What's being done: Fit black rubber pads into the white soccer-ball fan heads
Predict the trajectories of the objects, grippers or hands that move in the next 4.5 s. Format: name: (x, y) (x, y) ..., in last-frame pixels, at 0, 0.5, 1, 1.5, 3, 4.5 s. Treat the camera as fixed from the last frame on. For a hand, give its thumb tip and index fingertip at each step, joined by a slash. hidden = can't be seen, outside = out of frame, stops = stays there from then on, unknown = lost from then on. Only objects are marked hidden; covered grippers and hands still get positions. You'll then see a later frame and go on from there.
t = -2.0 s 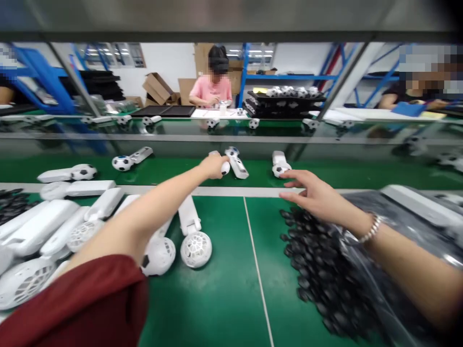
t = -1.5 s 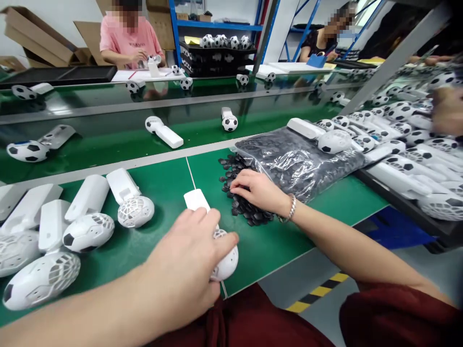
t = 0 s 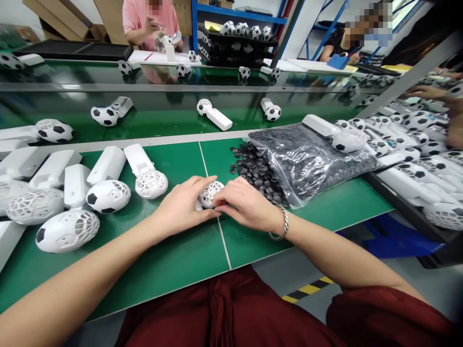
white soccer-ball handheld fan: (205, 197) (207, 198) (216, 208) (212, 194) (205, 191) (203, 184)
left hand: (219, 211)/(217, 178) (219, 208)/(219, 182) (217, 216)/(227, 191) (205, 200)/(233, 185) (223, 218)/(222, 186) (206, 211)/(221, 189)
right hand: (217, 208)/(216, 208) (216, 207)/(216, 183) (233, 166)/(232, 166) (234, 164)/(234, 165) (233, 176)/(233, 172) (222, 199)/(221, 199)

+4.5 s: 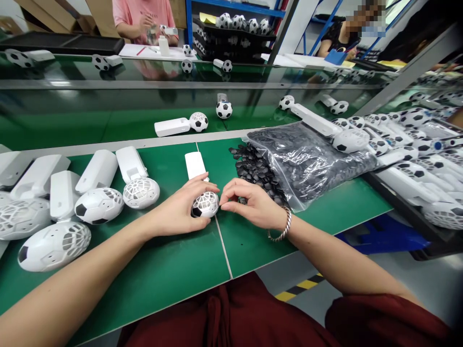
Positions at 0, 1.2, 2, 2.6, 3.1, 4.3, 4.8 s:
white soccer-ball handheld fan: (201, 190) (188, 178) (195, 188) (192, 183) (192, 181) (188, 102) (216, 102)
white soccer-ball handheld fan: (137, 180) (137, 180) (137, 180) (137, 180) (137, 180) (139, 178) (193, 180)
left hand: (205, 218)/(220, 195) (209, 214)/(217, 195) (194, 213)/(210, 189) (209, 206)/(209, 191) (206, 204)/(209, 193) (117, 188)/(154, 179) (203, 199)/(208, 168)
right hand: (222, 206)/(221, 206) (232, 152)/(234, 152) (220, 193)/(216, 196) (209, 201)/(211, 201) (205, 203)/(213, 199) (207, 115)/(208, 109) (228, 153)/(226, 152)

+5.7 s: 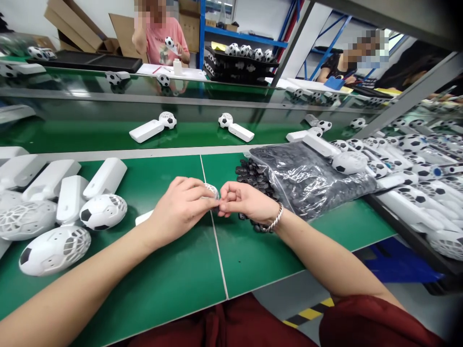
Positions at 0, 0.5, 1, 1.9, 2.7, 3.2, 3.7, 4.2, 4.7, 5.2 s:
white soccer-ball handheld fan: (203, 196) (198, 199) (197, 200) (198, 199) (198, 201) (193, 196) (192, 196) (192, 195) (192, 195) (194, 187)
left hand: (211, 204)/(221, 203) (212, 208)/(211, 187) (209, 210)/(206, 183) (209, 208)/(208, 183) (197, 207)/(207, 184) (188, 199)/(211, 185) (191, 205)/(210, 186) (211, 210)/(210, 186) (210, 216)/(213, 191) (201, 213)/(212, 196)
right hand: (219, 208)/(224, 199) (220, 204)/(215, 205) (210, 208)/(211, 204) (210, 208)/(208, 186) (238, 179)/(239, 177) (228, 194)/(223, 191) (223, 201)/(221, 202) (212, 206)/(216, 207) (234, 169)/(235, 168) (235, 171)/(234, 172)

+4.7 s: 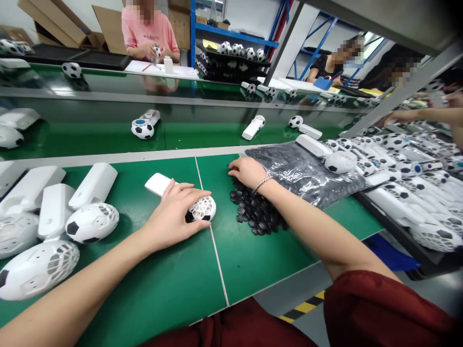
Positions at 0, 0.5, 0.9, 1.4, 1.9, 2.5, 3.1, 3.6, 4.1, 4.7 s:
white soccer-ball handheld fan: (189, 200) (190, 193) (190, 192) (192, 194) (192, 195) (196, 197) (195, 195) (201, 197) (203, 198) (199, 201)
left hand: (209, 222)/(211, 195) (199, 220)/(210, 201) (198, 219)/(209, 197) (198, 218)/(209, 198) (195, 222)/(209, 202) (200, 226)/(213, 205) (203, 221)/(209, 199) (210, 223)/(210, 201) (202, 219)/(202, 198) (194, 223)/(205, 200)
right hand: (231, 172)/(231, 171) (232, 173)/(231, 175) (217, 200)/(218, 192) (237, 183)/(235, 184) (237, 207)/(233, 209) (215, 216)/(207, 220) (203, 219)/(208, 203) (220, 191)/(223, 185) (233, 183)/(233, 180) (231, 182)/(227, 180)

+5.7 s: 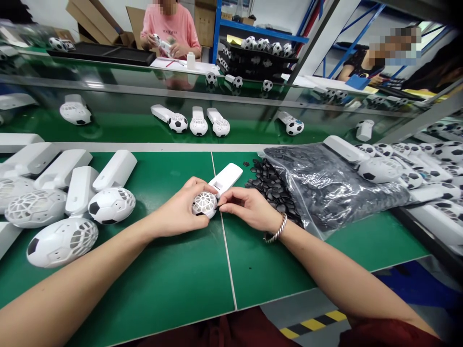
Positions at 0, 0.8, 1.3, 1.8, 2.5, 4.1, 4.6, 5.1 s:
white soccer-ball handheld fan: (215, 193) (212, 179) (139, 68) (164, 85) stops
white soccer-ball handheld fan: (218, 122) (218, 122) (218, 122) (255, 111) (259, 107) (158, 167) stops
white soccer-ball handheld fan: (198, 121) (198, 121) (198, 121) (198, 121) (235, 138) (150, 183) stops
white soccer-ball handheld fan: (75, 111) (75, 111) (75, 111) (75, 111) (75, 111) (222, 121) hidden (221, 228)
white soccer-ball handheld fan: hidden hidden (42, 53) (42, 53) (42, 53) hidden (56, 167) (56, 167)
left hand: (206, 217)/(218, 197) (208, 197)/(206, 176) (144, 102)/(136, 95) (208, 126)/(213, 111) (227, 165)/(243, 148) unknown
right hand: (220, 209)/(220, 208) (231, 188)/(236, 182) (266, 114)/(270, 97) (252, 138)/(250, 122) (258, 137)/(254, 126) (225, 158)/(219, 142) (238, 307)/(217, 287) (240, 191)/(237, 190)

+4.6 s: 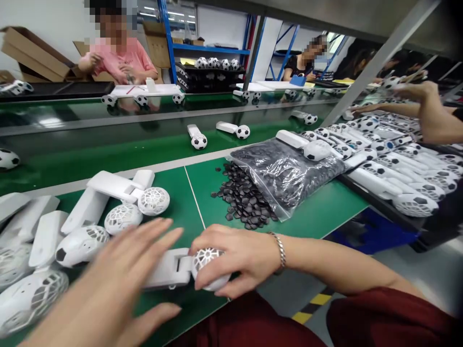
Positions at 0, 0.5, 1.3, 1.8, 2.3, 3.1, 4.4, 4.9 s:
white soccer-ball handheld fan: (190, 269) (186, 231) (186, 231) (189, 227) (188, 232) (181, 239) stops
left hand: (175, 295)/(186, 241) (195, 238)/(191, 208) (201, 242)/(198, 207) (200, 234)/(199, 208) (194, 239)/(200, 210) (182, 243)/(202, 215) (212, 242)/(202, 221) (214, 247)/(200, 218)
right hand: (218, 293)/(199, 283) (215, 196)/(213, 195) (202, 238)/(204, 236) (198, 236)/(198, 212) (220, 194)/(219, 193) (218, 226)/(213, 230) (208, 243)/(203, 220) (212, 244)/(207, 235)

